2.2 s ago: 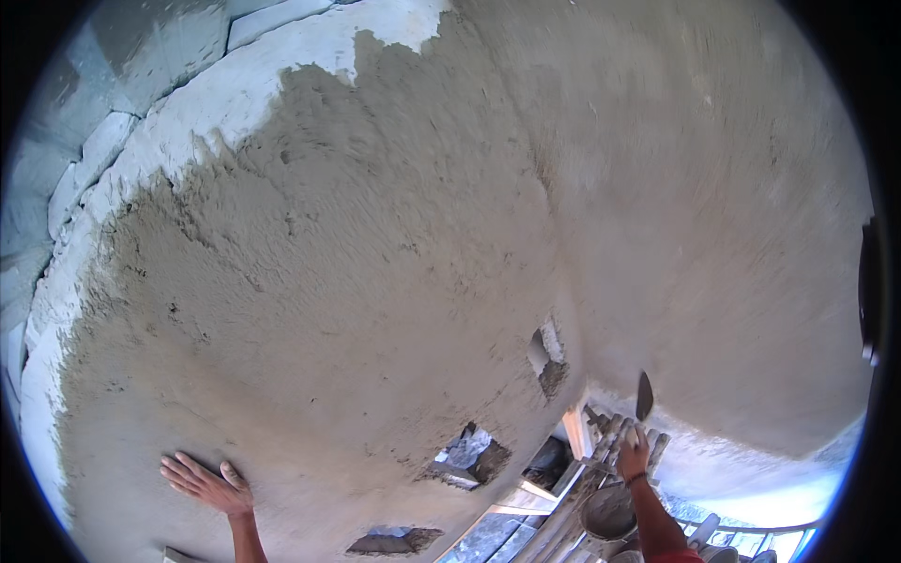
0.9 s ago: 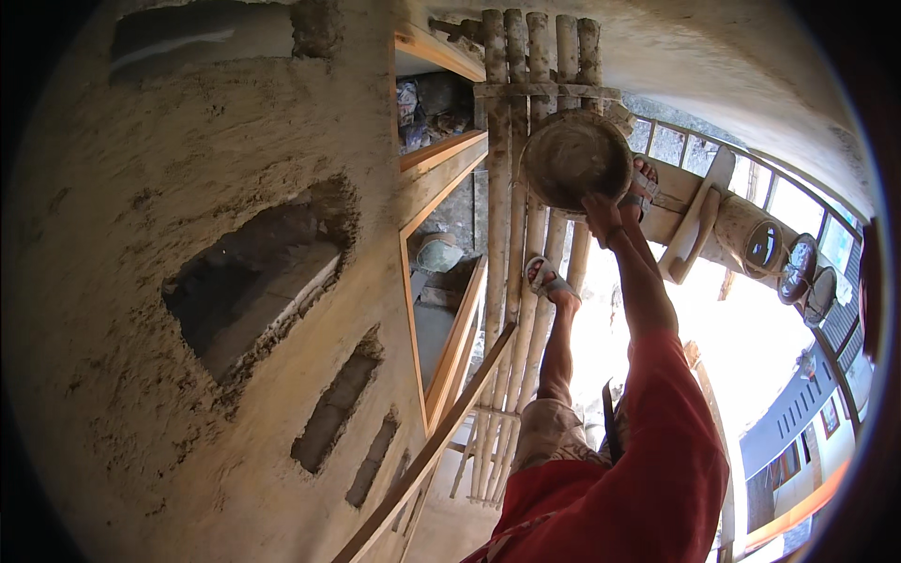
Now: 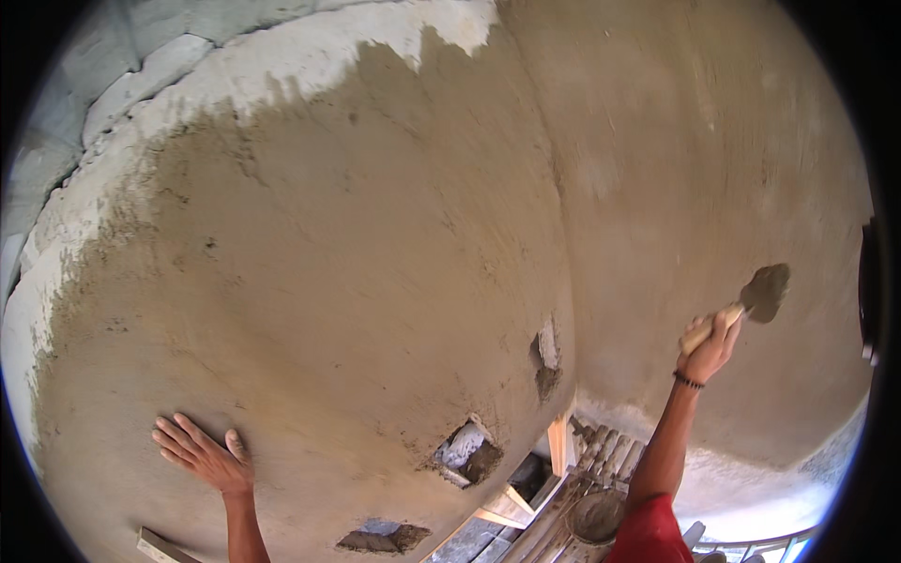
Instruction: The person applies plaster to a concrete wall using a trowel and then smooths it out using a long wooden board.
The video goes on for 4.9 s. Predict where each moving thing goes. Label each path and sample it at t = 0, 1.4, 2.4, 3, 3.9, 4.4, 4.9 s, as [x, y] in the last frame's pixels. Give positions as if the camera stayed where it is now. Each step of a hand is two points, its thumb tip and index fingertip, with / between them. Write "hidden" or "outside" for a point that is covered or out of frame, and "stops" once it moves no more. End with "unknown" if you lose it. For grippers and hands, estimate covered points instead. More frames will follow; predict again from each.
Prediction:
steel trowel with wooden handle: [746, 304] [593, 530] [593, 532] [625, 492] [601, 355] [613, 518] [602, 539]
left hand: [229, 433]/[175, 417] [233, 419]/[181, 402] [181, 422]/[138, 408] [215, 430]/[167, 415] [226, 433]/[173, 417] [210, 417]/[166, 402] [168, 404]/[126, 390]
right hand: [723, 314]/[733, 304] [589, 544]/[592, 542] [593, 544]/[595, 544] [617, 509]/[615, 504] [589, 392]/[600, 373] [603, 530]/[604, 529] [597, 552]/[598, 552]

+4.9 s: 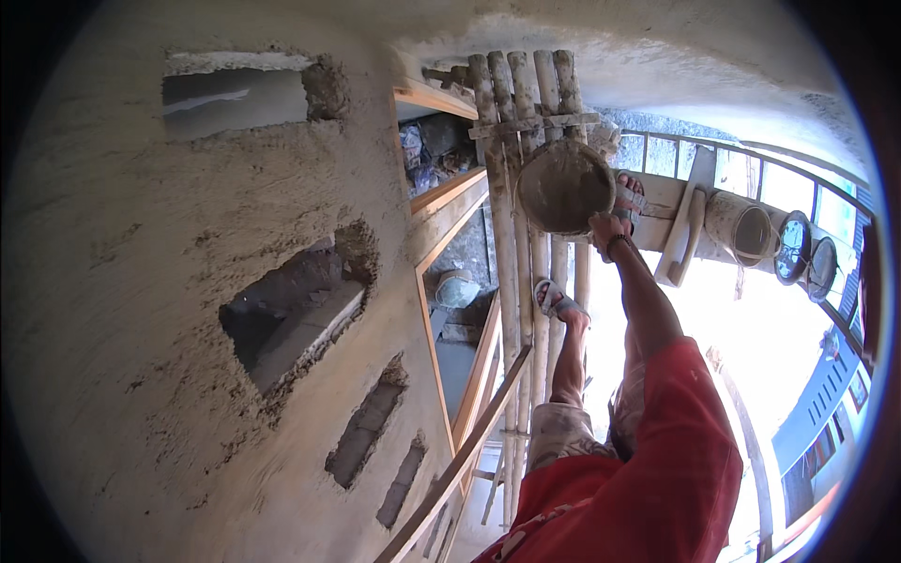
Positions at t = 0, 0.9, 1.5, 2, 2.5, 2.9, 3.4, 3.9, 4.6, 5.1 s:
steel trowel with wooden handle: [586, 210] [590, 146] hidden [585, 76] [577, 191] [589, 213] [578, 198] [583, 195] hidden outside
right hand: [591, 230]/[592, 229] [607, 198]/[589, 182] unknown

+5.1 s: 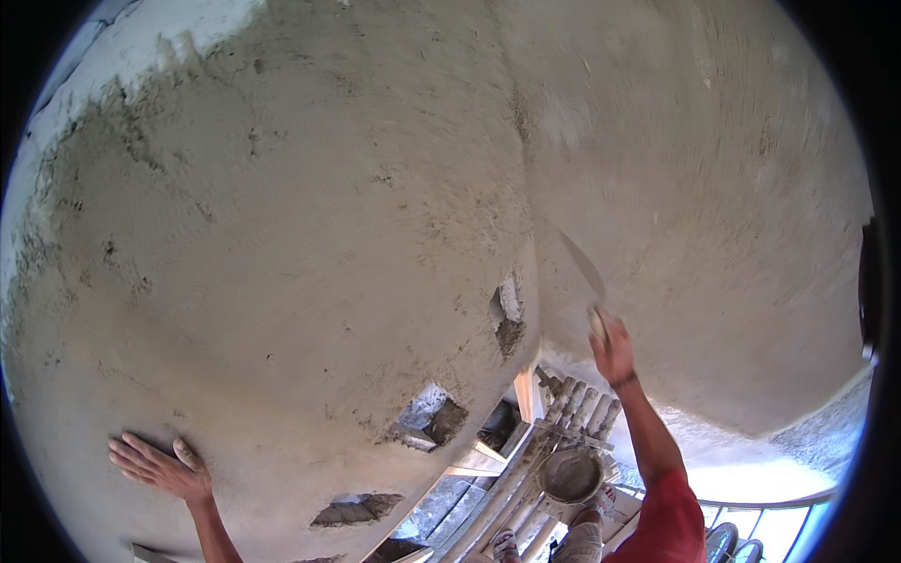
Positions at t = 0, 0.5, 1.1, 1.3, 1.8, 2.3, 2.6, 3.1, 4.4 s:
steel trowel with wooden handle: [591, 281] [584, 491] [568, 460] stops
long wooden board: [155, 556] [155, 556] [155, 556] [155, 556] outside outside outside outside [370, 455]
left hand: [176, 442]/[125, 435] [174, 430]/[123, 426] [183, 429]/[127, 424] [172, 459]/[119, 446] outside outside outside unknown
right hand: [595, 338]/[601, 312] [575, 502]/[573, 506] [587, 501]/[589, 506] [570, 493]/[575, 501] [509, 490]/[509, 475] [512, 516]/[510, 512] [442, 527]/[457, 532] [464, 481]/[459, 483] [471, 338]/[464, 342]

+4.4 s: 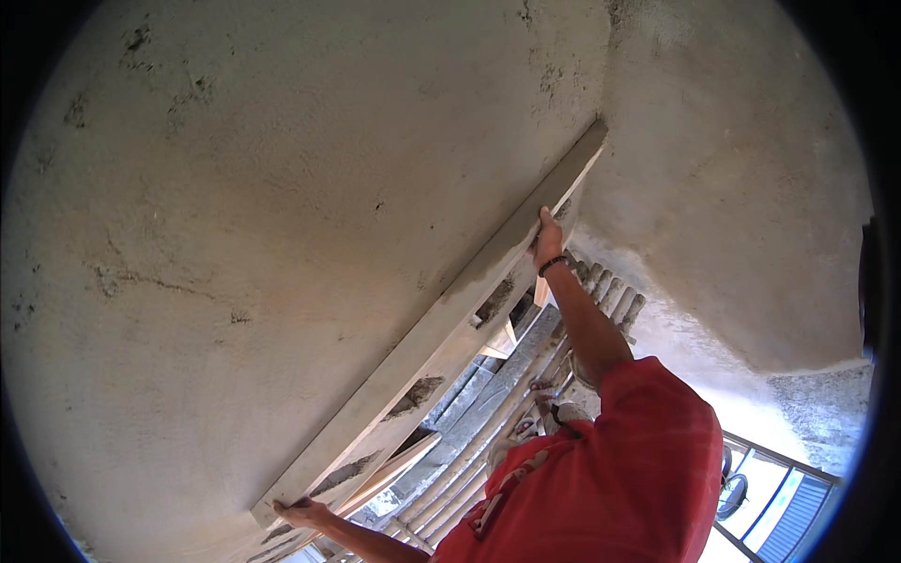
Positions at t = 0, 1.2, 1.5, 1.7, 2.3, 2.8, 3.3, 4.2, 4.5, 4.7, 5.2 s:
long wooden board: [429, 338] [419, 307] [400, 304] [379, 295] [309, 255] [256, 263] [434, 380] [432, 419] [442, 394] [436, 440] [425, 336]
left hand: [283, 504]/[271, 499] [253, 511]/[241, 513] [228, 523]/[230, 513] [220, 526]/[216, 520] [206, 534]/[195, 532] [193, 555]/[193, 545] outside [130, 535]/[105, 470] outside/[133, 445] outside/[136, 542] [235, 525]/[222, 517]
right hand: [541, 210]/[530, 214] [542, 156]/[528, 160] [538, 131]/[521, 132] [524, 112]/[505, 117] [434, 76]/[422, 92] [290, 168]/[311, 170] [549, 371]/[529, 353] [594, 379]/[583, 382] [591, 372]/[583, 378] [601, 379]/[589, 382] [564, 246]/[551, 246]

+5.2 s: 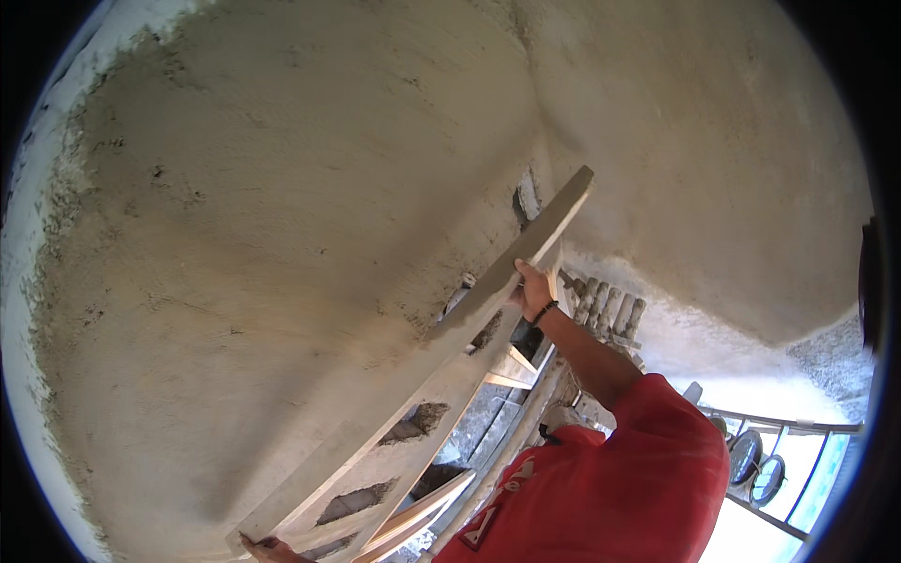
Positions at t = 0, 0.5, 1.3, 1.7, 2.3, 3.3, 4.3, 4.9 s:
long wooden board: [422, 366] [389, 334] [321, 291] [300, 282] [241, 283] [208, 266] [187, 250] [184, 213]
left hand: [251, 538]/[240, 532] [256, 522]/[251, 515] [192, 533]/[196, 523] [189, 536]/[192, 526] [184, 537]/[186, 526] [181, 530]/[177, 525] [171, 535]/[170, 536] [170, 539]/[170, 543]
right hand: [520, 262]/[512, 264] [475, 213]/[474, 217] [431, 137]/[427, 146] [414, 110]/[411, 123] [370, 50]/[367, 66] [336, 15]/[341, 35] [304, 7]/[312, 33] [257, 17]/[274, 44]

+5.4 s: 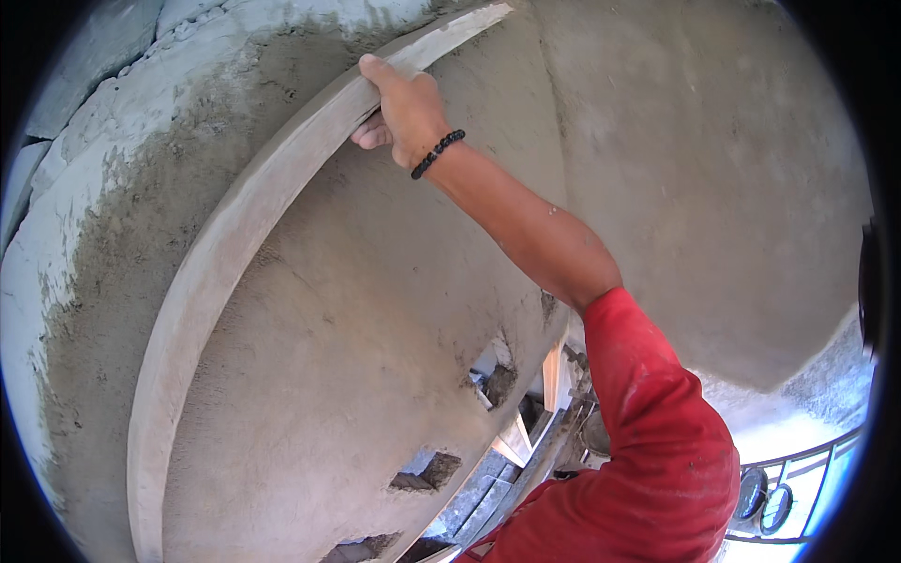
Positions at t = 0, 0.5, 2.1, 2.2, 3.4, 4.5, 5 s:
steel trowel with wooden handle: hidden [608, 409] [608, 409] [608, 409] [608, 409] [608, 425] [603, 441]
long wooden board: [239, 225] [433, 370] [550, 460] [551, 456] [525, 481] [563, 417] [556, 434]
left hand: [145, 562]/outside outside [410, 493]/[380, 381] [398, 502]/[363, 390] [141, 541]/[114, 476] [499, 399]/[507, 346] [504, 385]/[503, 336]
right hand: [371, 62]/[365, 91] [525, 274]/[503, 281] [590, 449]/[598, 446] [585, 445]/[591, 443] [603, 432]/[588, 426] [608, 408]/[610, 403] [613, 416]/[614, 411]

